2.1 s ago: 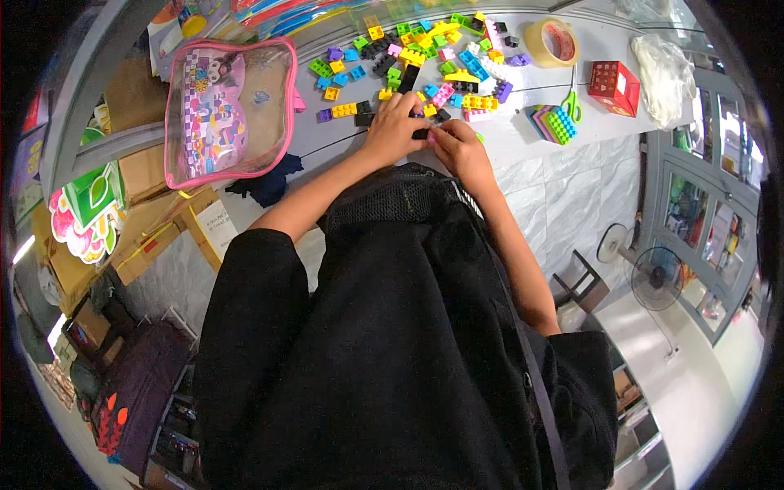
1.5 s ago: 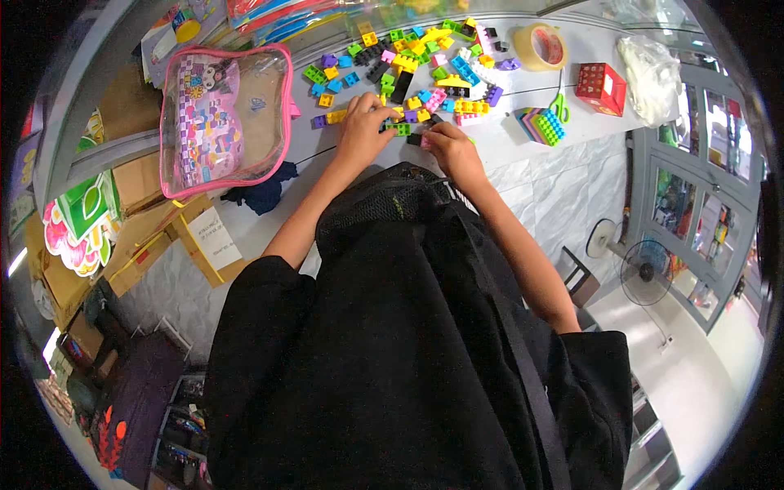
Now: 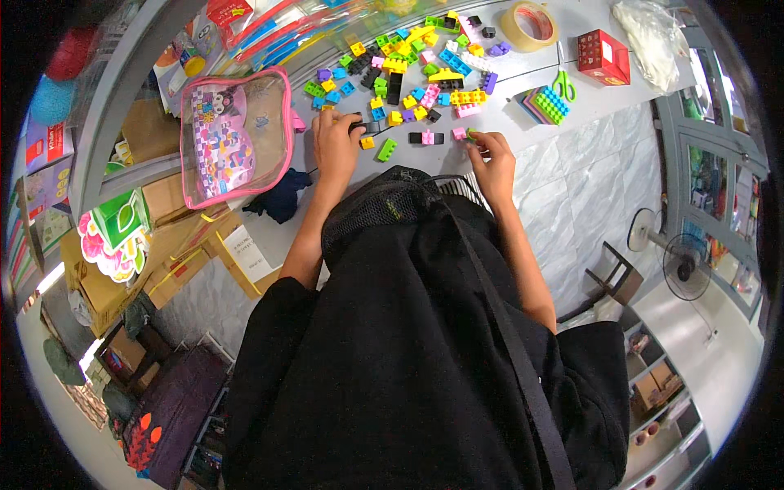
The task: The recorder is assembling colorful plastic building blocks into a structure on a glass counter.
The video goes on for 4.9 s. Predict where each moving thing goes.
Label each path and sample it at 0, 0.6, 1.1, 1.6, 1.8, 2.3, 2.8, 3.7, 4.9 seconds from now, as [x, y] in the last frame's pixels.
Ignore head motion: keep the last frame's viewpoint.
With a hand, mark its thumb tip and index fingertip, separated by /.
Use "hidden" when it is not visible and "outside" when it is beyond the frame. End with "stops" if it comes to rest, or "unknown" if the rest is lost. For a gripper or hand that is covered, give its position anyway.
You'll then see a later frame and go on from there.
left hand: [360, 130]/[357, 118] [366, 122]/[359, 111] [366, 123]/[356, 114] [366, 123]/[355, 111] [268, 145]/[277, 91] unknown
right hand: [471, 146]/[473, 134] [496, 161]/[497, 154] [475, 125]/[475, 115] [477, 121]/[476, 111] [488, 123]/[489, 107] [489, 128]/[495, 121] [479, 124]/[487, 113] [483, 118]/[489, 113] [496, 110]/[495, 113]

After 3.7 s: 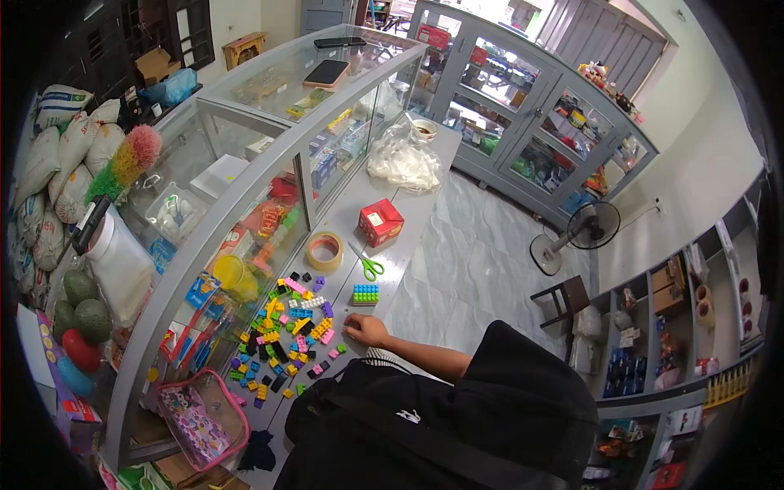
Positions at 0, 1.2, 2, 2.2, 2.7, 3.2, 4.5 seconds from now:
long yellow brick: [322, 327] [322, 327] [322, 327] [322, 327] [322, 327] [322, 327] [299, 325]
left hand: [253, 303]/[250, 269] [168, 439]/[160, 420] [149, 462]/[143, 446] [133, 440]/[128, 419] [305, 390]/[287, 363] [314, 407]/[294, 392] [285, 384]/[273, 371]
right hand: [346, 330]/[348, 323] [350, 318]/[353, 319] [351, 315]/[354, 320] [355, 315]/[356, 319] [342, 357]/[339, 344] [337, 355]/[336, 340] [308, 352]/[294, 336]

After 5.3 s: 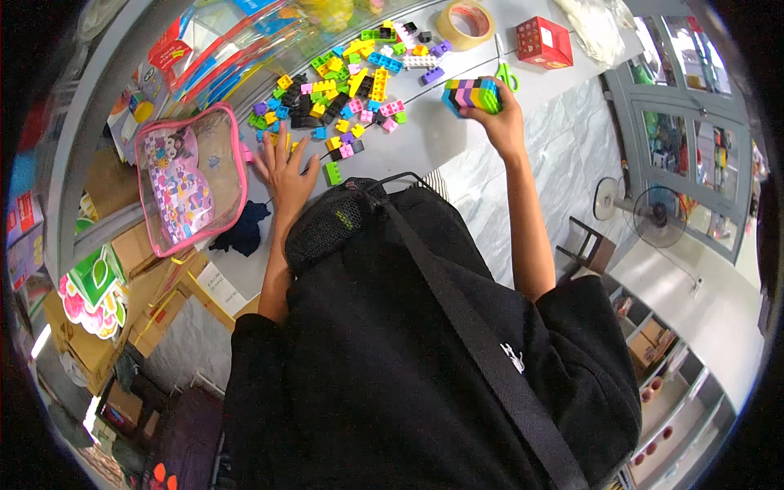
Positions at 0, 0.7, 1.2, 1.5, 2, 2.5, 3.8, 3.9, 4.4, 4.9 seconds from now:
striped multicolor block stack: [470, 100] [353, 146] [362, 142] [346, 145] [356, 170] [361, 175] [345, 87] stops
striped multicolor block stack: [475, 89] [423, 109] [402, 153] [436, 125] [437, 149] [435, 151] [415, 133] [417, 134] [446, 109] [461, 103]
left hand: [313, 155]/[307, 134] [337, 150]/[342, 134] [364, 161]/[355, 135] [330, 151]/[327, 136] [364, 171]/[346, 146] [368, 178]/[350, 152] [419, 127]/[404, 106] [418, 122]/[407, 105] [448, 101]/[436, 94] [453, 96]/[441, 86]
right hand: [464, 111]/[480, 81] [413, 111]/[424, 100] [404, 152]/[398, 114] [437, 116]/[434, 96] [436, 152]/[428, 114] [431, 147]/[428, 111] [435, 140]/[429, 125] [439, 138]/[431, 128] [459, 110]/[455, 102] [463, 104]/[450, 87]

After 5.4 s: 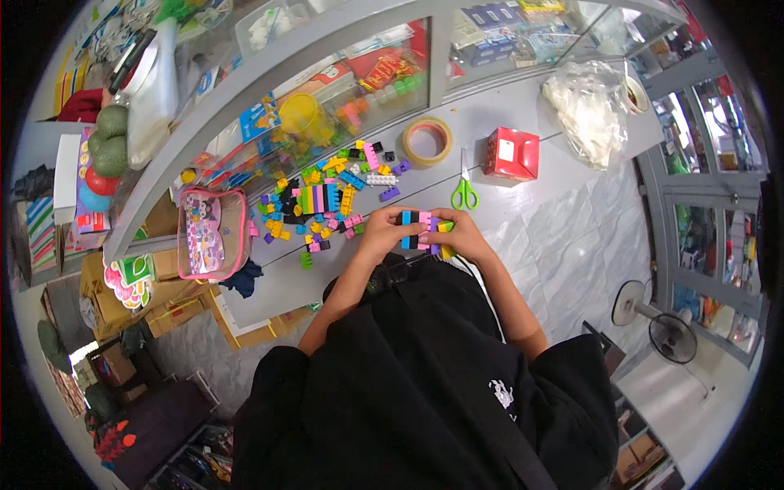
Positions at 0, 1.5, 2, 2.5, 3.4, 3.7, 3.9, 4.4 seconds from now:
striped multicolor block stack: [320, 198] [320, 198] [320, 198] [320, 198] [318, 198] [323, 194] [372, 217] [375, 232]
striped multicolor block stack: [425, 232] [411, 217] [400, 212] hidden hidden hidden hidden hidden
long blue brick: hidden hidden [394, 237] [392, 236] [390, 221] stops
long pink brick: hidden hidden [401, 188] [413, 175] stops
left hand: [423, 226]/[421, 213] [397, 209]/[397, 205] [396, 208]/[393, 205] [380, 208]/[376, 206] [364, 202]/[347, 180] [354, 195]/[333, 170] [409, 229]/[384, 192] [399, 245]/[381, 207]
right hand: [424, 238]/[426, 222] [417, 213]/[415, 198] [408, 201]/[400, 184] [410, 186]/[416, 168] [389, 205]/[389, 182] [397, 206]/[398, 178] [395, 205]/[392, 198] [391, 218]/[384, 216]

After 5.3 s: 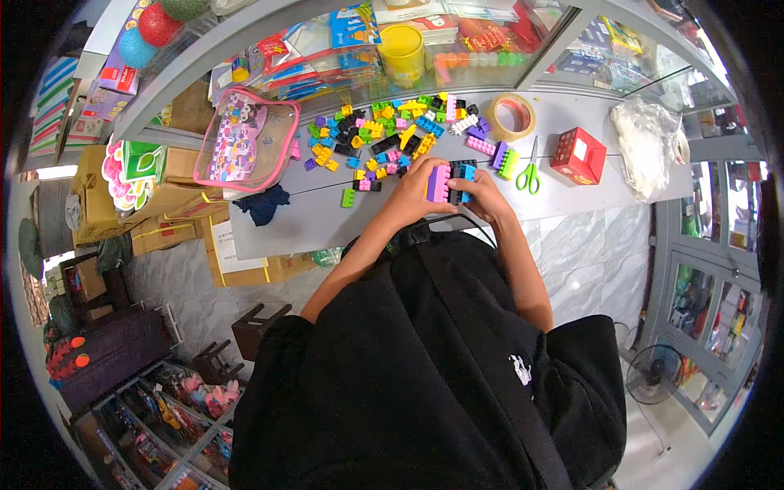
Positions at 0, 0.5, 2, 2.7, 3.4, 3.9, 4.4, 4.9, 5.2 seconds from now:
striped multicolor block stack: [448, 184] [450, 185] [466, 153] hidden hidden hidden hidden hidden hidden
long pink brick: hidden hidden hidden hidden hidden [437, 185] [439, 185] [446, 149] [446, 149]
long black brick: hidden hidden hidden [355, 152] [400, 157] [422, 181] [417, 174] [394, 165] [397, 169]
long black brick: hidden hidden hidden hidden [444, 139] [446, 188] [457, 194] [469, 162] [488, 173]
left hand: [456, 210]/[445, 163] [443, 193]/[442, 175] [412, 143]/[402, 133] [356, 158]/[346, 152] [414, 160]/[405, 153] [438, 188]/[434, 182] [434, 184]/[430, 178] [414, 166]/[411, 162] [411, 180]/[405, 162]
right hand: [450, 181]/[445, 175] [453, 184]/[451, 175] [464, 151]/[470, 133] [486, 155]/[481, 152] [436, 149]/[443, 128] [442, 198]/[437, 174] [457, 204]/[450, 183] [475, 180]/[490, 145] [475, 183]/[484, 159]

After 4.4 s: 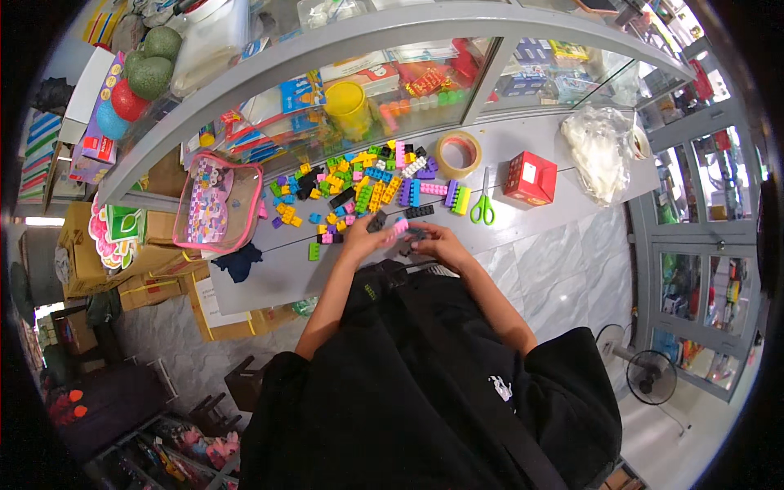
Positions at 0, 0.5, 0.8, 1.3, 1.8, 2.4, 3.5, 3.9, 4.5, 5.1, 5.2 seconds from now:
long pink brick: [398, 229] [400, 195] stops
long black brick: [376, 222] [354, 216] [358, 218] hidden hidden hidden [399, 252] stops
long black brick: [415, 236] [423, 204] [442, 212] [410, 239] [407, 234] hidden [406, 234] stops
left hand: [392, 229]/[390, 223] [372, 215]/[370, 211] [371, 228]/[365, 211] [377, 255]/[381, 235] [329, 238]/[322, 228] [409, 226]/[406, 217] [384, 250]/[381, 236] [387, 248]/[380, 236] [387, 236]/[376, 232] [342, 206]/[338, 224] [344, 210]/[339, 228]
right hand: [417, 246]/[409, 226] [431, 221]/[443, 185] [432, 223]/[438, 199] [419, 243]/[419, 235] [414, 240]/[419, 228] [420, 220]/[417, 220] [404, 262]/[411, 248] [407, 261]/[414, 250] [408, 258]/[415, 248] [411, 263]/[416, 249] [413, 264]/[418, 248]

